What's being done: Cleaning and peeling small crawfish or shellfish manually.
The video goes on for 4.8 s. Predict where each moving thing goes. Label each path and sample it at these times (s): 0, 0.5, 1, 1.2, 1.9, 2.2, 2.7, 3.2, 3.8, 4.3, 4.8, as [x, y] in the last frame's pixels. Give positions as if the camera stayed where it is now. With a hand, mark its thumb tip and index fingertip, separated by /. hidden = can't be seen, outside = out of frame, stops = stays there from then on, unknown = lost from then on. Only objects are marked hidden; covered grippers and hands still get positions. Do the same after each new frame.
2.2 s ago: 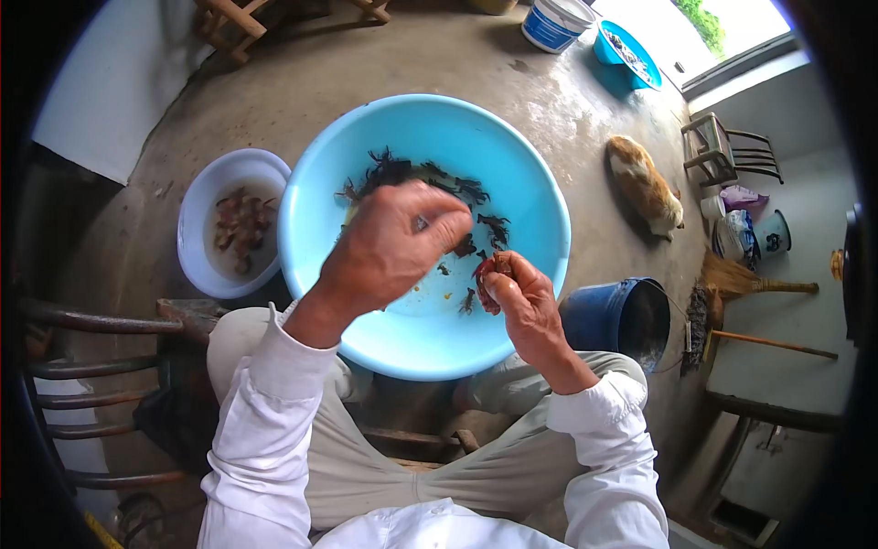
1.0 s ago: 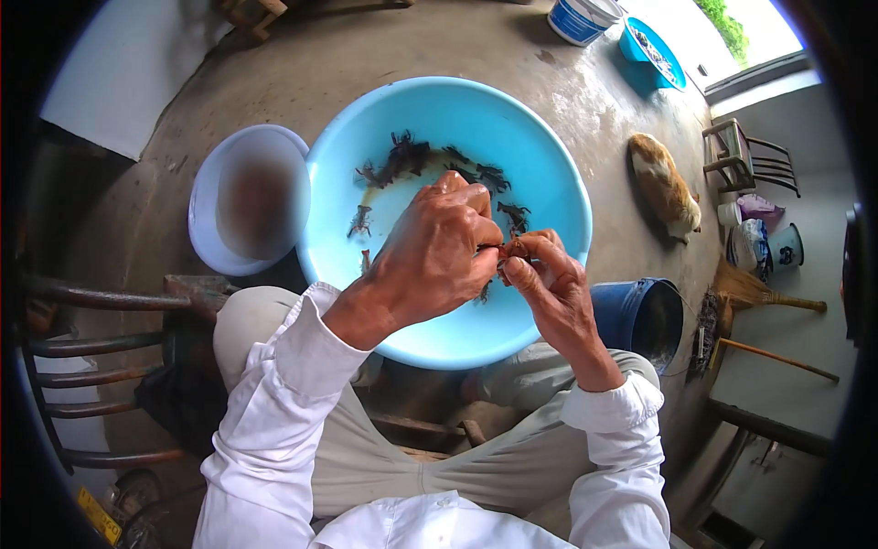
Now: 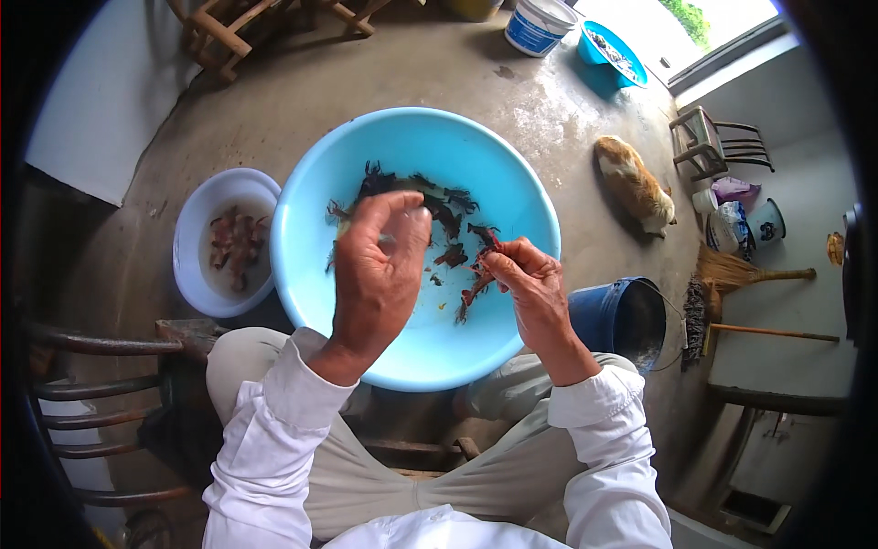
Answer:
small dark red crawfish: [488, 251] [491, 259] [488, 250] [488, 252] [497, 271] [495, 279] [504, 298] [520, 296] hidden hidden hidden
left hand: [424, 216]/[421, 205] [503, 288]/[502, 270] [489, 274]/[496, 257] [488, 276]/[494, 260] [491, 298]/[497, 271] [486, 304]/[493, 280] [497, 329]/[508, 308] [497, 300]/[502, 291] [506, 327]/[514, 306] [423, 195]/[433, 193] [289, 140]/[303, 117]
right hand: [488, 260]/[485, 259] [510, 249]/[500, 244] [506, 251]/[493, 248] [503, 250]/[490, 247] [515, 268]/[499, 262] [512, 275]/[497, 271] [526, 294]/[511, 295] [538, 306]/[543, 300] [649, 349]/[657, 334] [517, 297]/[510, 285] [430, 350]/[433, 346]

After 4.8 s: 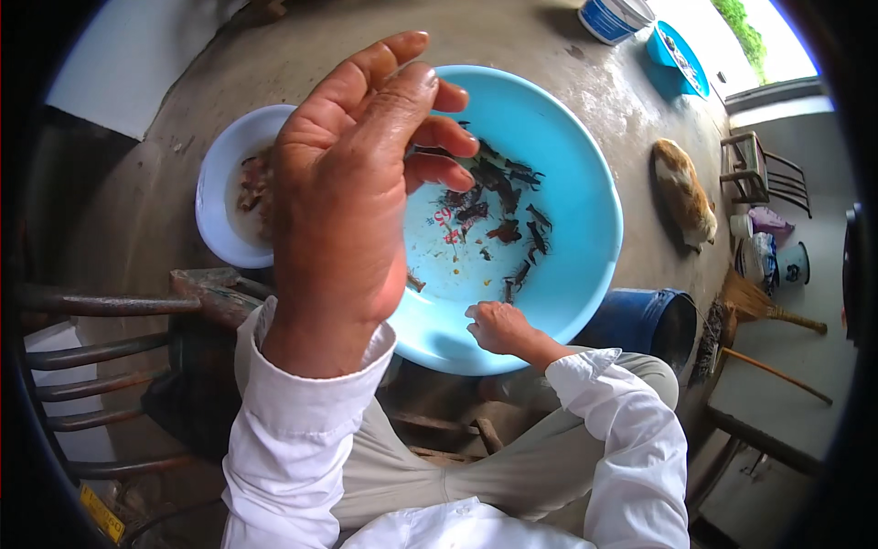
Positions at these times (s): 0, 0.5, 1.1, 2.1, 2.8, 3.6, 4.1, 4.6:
small reddish-brown crawfish: [414, 281] [414, 281] hidden [545, 249] [626, 244] [609, 236] [588, 234] [596, 241]
left hand: [424, 66]/[430, 44] [357, 49]/[382, 29] [365, 38]/[379, 30] [385, 51]/[390, 44] [512, 150]/[508, 128] [594, 282]/[590, 254] [579, 260]/[582, 231] [589, 262]/[588, 245]
right hand: [472, 326]/[474, 322] [460, 313]/[461, 306] [414, 289]/[420, 279] [547, 257]/[544, 257] [611, 247]/[593, 235] [609, 242]/[586, 227] [588, 242]/[570, 224] [594, 250]/[579, 233]

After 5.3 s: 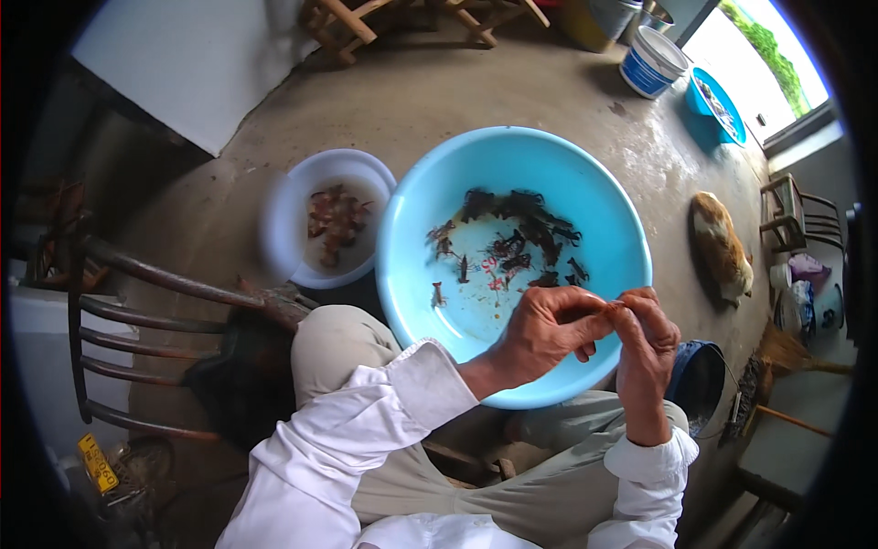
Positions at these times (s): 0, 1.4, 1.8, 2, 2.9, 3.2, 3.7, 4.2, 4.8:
left hand: [610, 324]/[614, 314] [620, 327]/[620, 316] [616, 326]/[617, 310] [616, 326]/[616, 310] [612, 321]/[620, 327] [598, 315]/[614, 313] [593, 311]/[598, 287] [589, 321]/[600, 293] [595, 305]/[594, 305]
right hand: [616, 313]/[614, 309] [630, 319]/[625, 316] [628, 319]/[627, 313] [628, 317]/[631, 308] [704, 410]/[707, 412] [686, 351]/[684, 340] [607, 309]/[596, 299] [604, 317]/[593, 306] [600, 311]/[599, 296]

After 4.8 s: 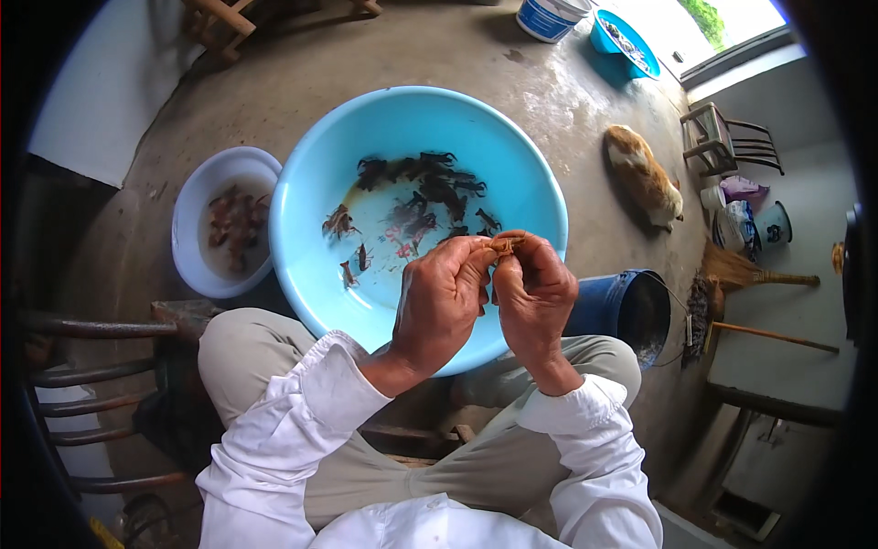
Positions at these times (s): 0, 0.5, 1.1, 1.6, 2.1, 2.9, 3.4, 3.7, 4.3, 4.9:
small reddish-brown crawfish: [499, 247] [502, 264] [514, 284] [507, 266] [505, 268] [502, 262] [500, 259] [498, 258] [502, 263] [489, 260]
left hand: [493, 252]/[494, 252] [494, 259]/[489, 292] [502, 277]/[506, 313] [490, 253]/[508, 293] [485, 253]/[502, 294] unknown
right hand: [504, 258]/[500, 242] [510, 266]/[514, 252] [572, 247]/[571, 238] [654, 343]/[659, 330] [516, 277]/[512, 250] [531, 272]/[542, 250] [512, 280]/[517, 263] [511, 271]/[515, 267] [524, 262]/[536, 254] [510, 270]/[508, 257]

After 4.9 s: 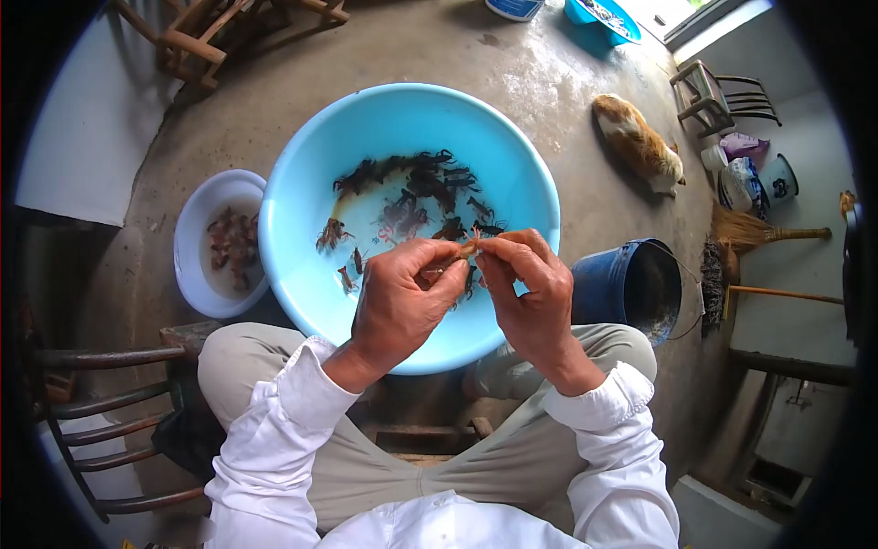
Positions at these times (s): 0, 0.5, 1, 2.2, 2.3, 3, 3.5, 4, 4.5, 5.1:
small reddish-brown crawfish: [465, 250] [469, 265] [479, 266] [459, 265] [457, 267] [466, 255] [466, 266] [465, 248] [459, 257] [470, 269]
left hand: [461, 266]/[465, 254] [469, 277]/[466, 258] [470, 279]/[473, 263] [462, 274]/[462, 253] [460, 274]/[462, 256] [457, 261]/[461, 251] [463, 270]/[467, 264] [454, 251]/[464, 255] [459, 270]/[463, 275] [464, 279]/[462, 290]
right hand: [488, 257]/[483, 244] [488, 263]/[485, 257] [507, 249]/[511, 246] [486, 265]/[483, 248] [486, 272]/[483, 260] [495, 262]/[501, 253] [493, 255]/[495, 246] [475, 260]/[478, 247] [476, 265]/[476, 256] [514, 247]/[511, 236]

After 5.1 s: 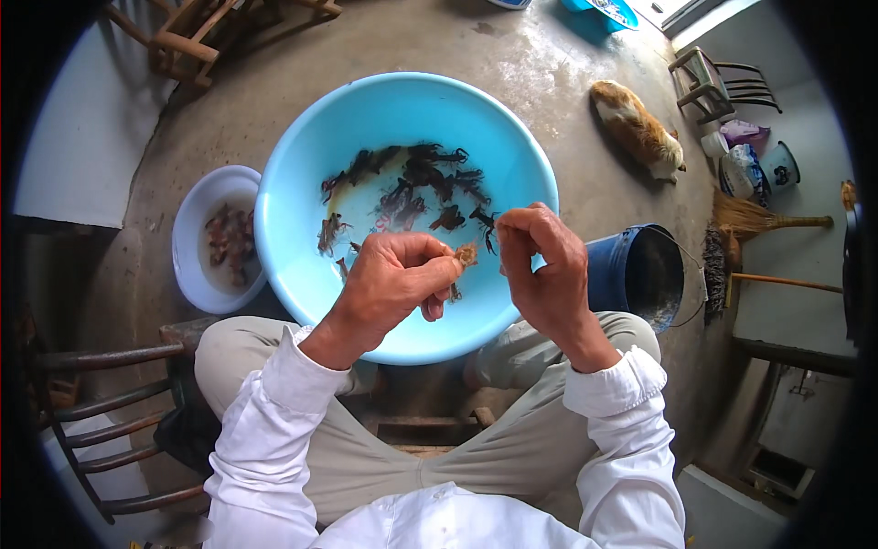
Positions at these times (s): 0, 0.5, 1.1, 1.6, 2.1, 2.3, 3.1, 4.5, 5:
small reddish-brown crawfish: [464, 255] [460, 259] [465, 254] [460, 239] [440, 225] [434, 220] [444, 218] [415, 197] [399, 185]
left hand: [458, 266]/[457, 277] [457, 265]/[458, 277] [459, 265]/[462, 272] [458, 256]/[463, 253] [436, 223]/[445, 223] [432, 218]/[441, 215] [457, 244]/[462, 224] [434, 219]/[433, 194] [420, 205]/[417, 183]
right hand: [509, 232]/[505, 222] [480, 256]/[475, 249] [481, 252]/[489, 243] [658, 244]/[658, 235] [616, 246]/[611, 233] [500, 255]/[494, 239] [464, 250]/[461, 254] [473, 264]/[475, 267] [688, 264]/[689, 264]

